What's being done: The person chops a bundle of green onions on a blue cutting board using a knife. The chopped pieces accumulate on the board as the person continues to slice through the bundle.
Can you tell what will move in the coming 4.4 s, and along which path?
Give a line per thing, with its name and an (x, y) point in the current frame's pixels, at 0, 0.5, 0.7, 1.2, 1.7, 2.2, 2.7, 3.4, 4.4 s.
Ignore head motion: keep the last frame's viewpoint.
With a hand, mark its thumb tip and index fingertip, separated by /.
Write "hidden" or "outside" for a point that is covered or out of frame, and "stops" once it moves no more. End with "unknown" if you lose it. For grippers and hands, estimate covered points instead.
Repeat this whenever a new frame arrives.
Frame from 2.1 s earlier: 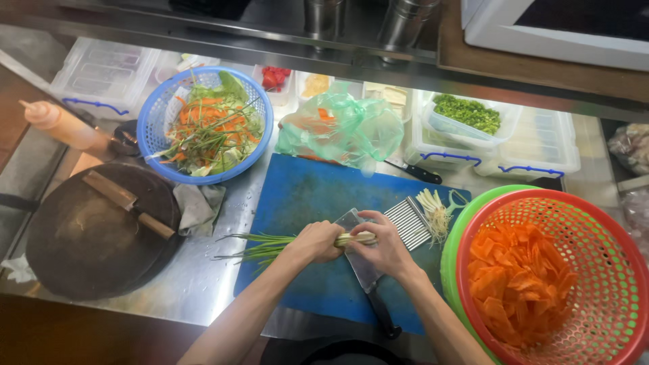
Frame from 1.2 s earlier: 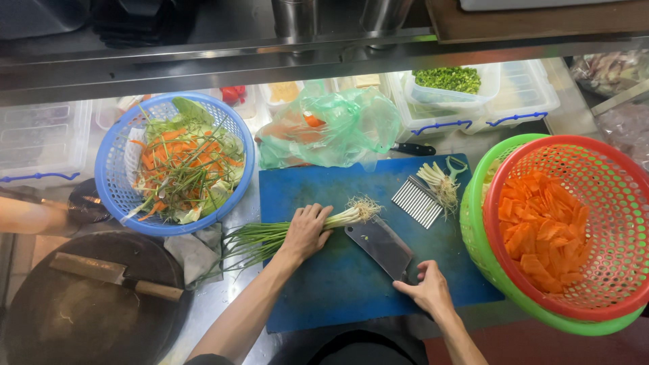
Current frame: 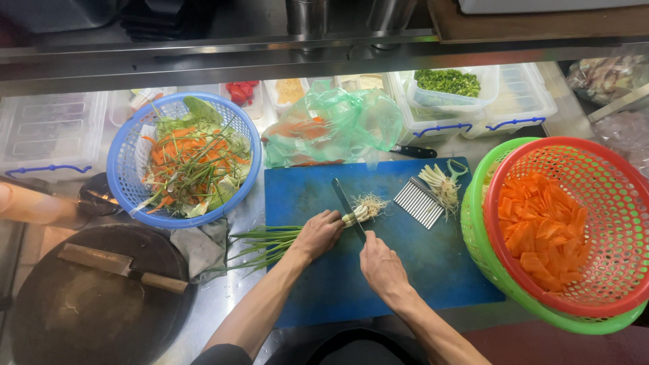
black-handled cleaver: (351, 213) (345, 208) (344, 208) (411, 232) (412, 248) (413, 244) (397, 223) (401, 205) (393, 201)
bunch of white onion root ends: (367, 209) (368, 208) (368, 208) (373, 205) (383, 190) (443, 187) (437, 194) stops
left hand: (342, 226)/(340, 227) (341, 226)/(338, 229) (341, 230)/(338, 229) (366, 220)/(359, 189) (361, 201)/(363, 194) (423, 179)/(433, 179) (342, 211)/(341, 210) (334, 239)/(331, 227) (346, 235)/(344, 229)
right hand: (365, 247)/(365, 241) (359, 244)/(362, 231) (358, 243)/(360, 234) (422, 265)/(426, 273) (427, 281)/(432, 290) (430, 276)/(433, 282) (413, 255)/(416, 264) (402, 239)/(399, 233) (397, 234)/(394, 229)

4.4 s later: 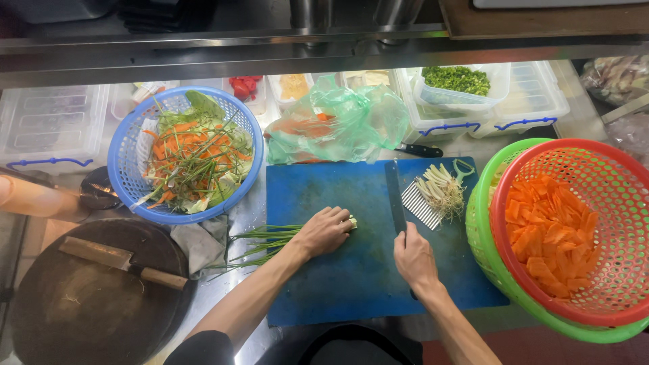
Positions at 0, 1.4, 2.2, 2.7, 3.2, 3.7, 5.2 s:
black-handled cleaver: (396, 201) (362, 228) (351, 208) (355, 215) (359, 220) (361, 217) (352, 205)
left hand: (348, 235)/(346, 228) (352, 221)/(347, 228) stops
right hand: (401, 236)/(398, 230) (377, 266)/(378, 270) (364, 242)/(365, 235) (369, 250)/(369, 245) (375, 258)/(376, 247) (377, 255)/(377, 251) (366, 243)/(366, 233)

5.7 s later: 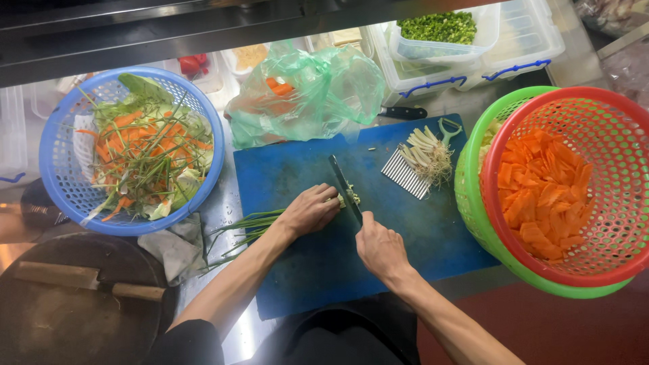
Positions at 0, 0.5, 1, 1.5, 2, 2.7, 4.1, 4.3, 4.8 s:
black-handled cleaver: (347, 191) (345, 198) (344, 202) (345, 202) (341, 197) (338, 194) (338, 202) (327, 183) (325, 188)
right hand: (366, 231)/(365, 221) (358, 241)/(362, 226) (361, 246)/(362, 232) (365, 245)/(364, 235) (361, 238)/(360, 232) (354, 235)/(357, 221) (355, 243)/(356, 229) (343, 222)/(345, 210) (341, 227)/(343, 219)

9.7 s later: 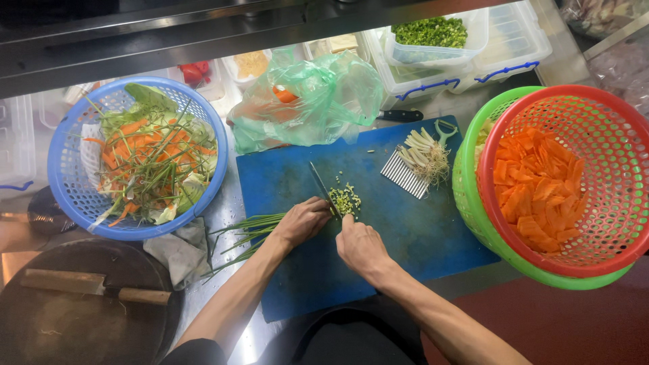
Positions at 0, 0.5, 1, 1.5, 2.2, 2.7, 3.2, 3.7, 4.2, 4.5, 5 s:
bundle of green onions: (265, 224) (265, 225) (264, 224) (264, 221) (263, 223) (264, 225) (266, 224) (263, 224) (272, 235) (260, 228) (262, 229)
left hand: (330, 216)/(329, 218) (329, 217)/(325, 220) (329, 220)/(322, 221) (327, 220)/(318, 223) (327, 222)/(319, 222) (324, 223)/(317, 220) (326, 213)/(319, 208) (318, 205)/(320, 206) (279, 198)/(281, 197) (313, 211)/(314, 212) (318, 204)/(312, 209)
right hand: (344, 232)/(349, 224) (345, 225)/(348, 219) (347, 229)/(349, 228) (339, 230)/(342, 224) (339, 232)/(343, 227) (348, 237)/(350, 230) (350, 234)/(351, 232) (349, 232)/(350, 230) (347, 233)/(350, 236) (349, 236)/(351, 237) (350, 237)/(352, 240)

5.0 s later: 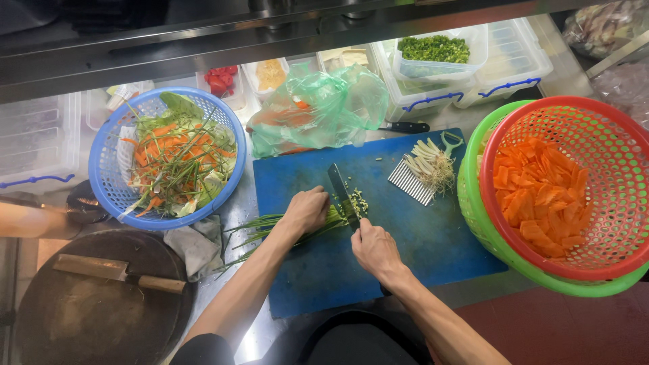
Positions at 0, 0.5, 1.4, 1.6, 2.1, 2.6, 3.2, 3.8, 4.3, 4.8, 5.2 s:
left hand: (329, 203)/(323, 208) (327, 211)/(329, 211) (251, 163)/(248, 173) (207, 171)/(198, 168) (331, 236)/(323, 199) (328, 231)/(328, 213) (333, 220)/(331, 219) stops
right hand: (359, 233)/(361, 237) (360, 235)/(362, 234) (357, 234)/(360, 240) (358, 233)/(361, 239) (357, 235)/(360, 235) (353, 233)/(355, 234) (354, 245)/(356, 245) (354, 242)/(357, 241) (348, 230)/(350, 223) (352, 237)/(354, 231) (356, 250)/(359, 248)

